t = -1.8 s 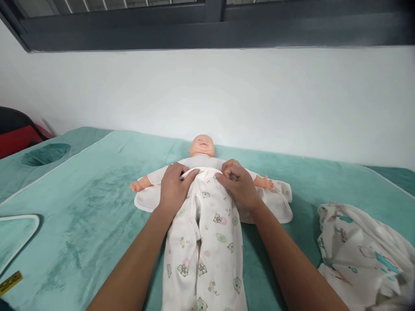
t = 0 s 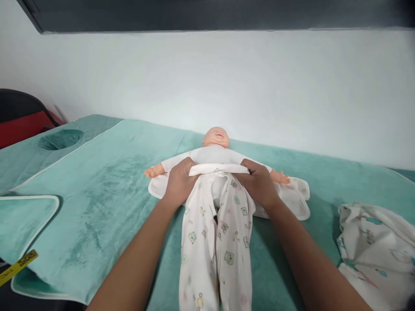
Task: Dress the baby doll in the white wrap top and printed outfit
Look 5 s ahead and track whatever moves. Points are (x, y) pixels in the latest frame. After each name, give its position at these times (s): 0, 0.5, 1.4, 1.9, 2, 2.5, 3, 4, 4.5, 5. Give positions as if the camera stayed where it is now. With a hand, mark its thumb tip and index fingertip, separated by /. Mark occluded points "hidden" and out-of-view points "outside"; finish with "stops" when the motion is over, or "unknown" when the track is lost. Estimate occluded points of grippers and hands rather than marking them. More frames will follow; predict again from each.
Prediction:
bear-print baby pants: (217, 235) (214, 242) (212, 244) (215, 255) (216, 261) (223, 265) outside hidden hidden (270, 264)
left hand: (198, 171)/(192, 177) (201, 218)/(194, 197) (193, 304)/(190, 263) outside/(191, 257) outside/(202, 283) outside/(216, 286) outside unknown
right hand: (236, 172)/(246, 177) (234, 220)/(241, 210) (228, 276)/(245, 254) outside/(238, 268) outside/(237, 271) outside/(242, 295) outside unknown

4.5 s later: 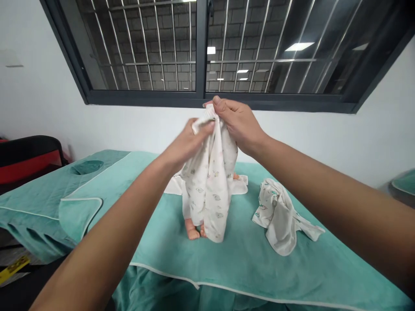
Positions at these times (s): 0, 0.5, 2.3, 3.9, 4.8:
baby doll: (193, 230) (193, 230) (193, 230) (147, 154) (150, 159)
bear-print baby pants: (209, 173) (210, 182) (165, 205) (170, 199) (182, 206)
white baby wrap top: (237, 186) (237, 186) (237, 186) (237, 186) (210, 184)
left hand: (215, 121)/(211, 121) (217, 175)/(219, 170) (173, 193)/(165, 186) unknown
right hand: (219, 96)/(212, 116) (236, 138)/(229, 148) (202, 210)/(198, 195) (163, 149)/(163, 150) (195, 174)/(198, 176)

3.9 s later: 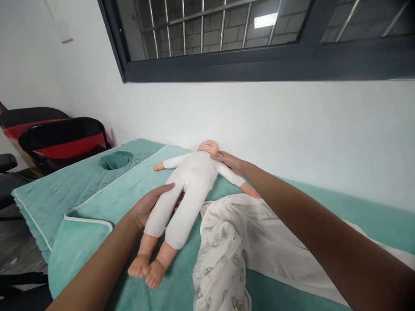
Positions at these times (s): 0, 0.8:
baby doll: (193, 175) (197, 190)
bear-print baby pants: (219, 263) (248, 300)
white baby wrap top: (276, 242) (297, 246)
right hand: (213, 157)/(210, 156) (298, 246)/(296, 243)

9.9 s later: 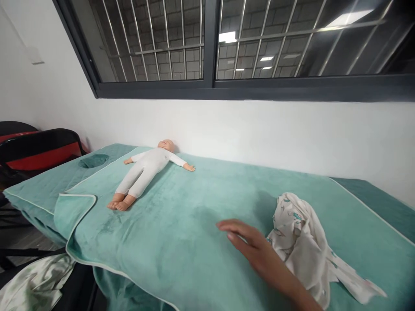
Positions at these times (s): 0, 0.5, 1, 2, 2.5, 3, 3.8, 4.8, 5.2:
white wrap top with teal-print sleeves: (310, 257) (310, 257) (310, 257) (310, 268) (242, 215) (208, 252) (210, 253) (226, 281) (203, 296)
teal-print baby garment: (285, 225) (285, 225) (285, 225) (285, 225) (299, 226) (249, 213) (298, 218) (333, 248) (333, 248)

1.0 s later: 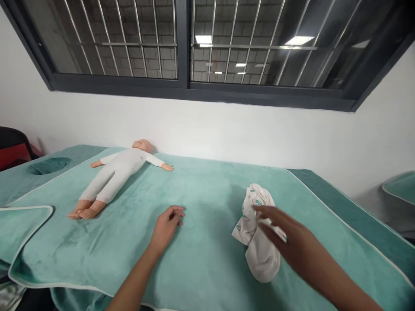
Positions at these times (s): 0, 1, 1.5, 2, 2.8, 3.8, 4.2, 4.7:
white wrap top with teal-print sleeves: (263, 249) (263, 241) (207, 204) (179, 243) (180, 243) (175, 253) (162, 276) (159, 282)
teal-print baby garment: (250, 212) (250, 212) (248, 206) (218, 203) (259, 203) (268, 218) (268, 218) (293, 214)
left hand: (181, 213)/(183, 212) (197, 230)/(204, 232) (192, 220)/(200, 220) unknown
right hand: (266, 231)/(258, 217) (267, 212)/(282, 222) (222, 209)/(219, 214) (215, 234)/(215, 241) (275, 182)/(271, 179) (192, 228)/(203, 235) (206, 223)/(215, 227) (248, 206)/(249, 200)

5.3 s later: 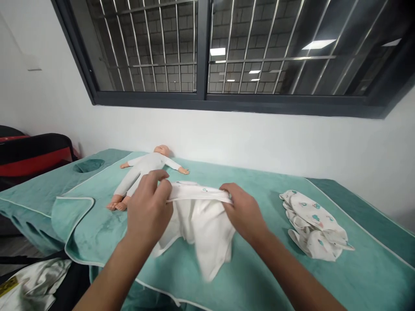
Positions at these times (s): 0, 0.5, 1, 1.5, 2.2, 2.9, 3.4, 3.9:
white wrap top with teal-print sleeves: (198, 220) (209, 220) (209, 207) (207, 207) (207, 208) (204, 206) (206, 205) (210, 203)
left hand: (158, 196)/(167, 199) (160, 182)/(163, 175) (186, 180)/(187, 176) (199, 189)/(200, 183) (200, 189)/(199, 183) (170, 180)/(165, 183) (158, 179)/(158, 178) (172, 199)/(180, 197)
right hand: (227, 202)/(218, 196) (260, 189)/(253, 187) (236, 188)/(233, 183) (214, 193)/(219, 184) (215, 191)/(220, 184) (194, 192)/(197, 185) (190, 193)/(191, 188) (189, 190)/(192, 182)

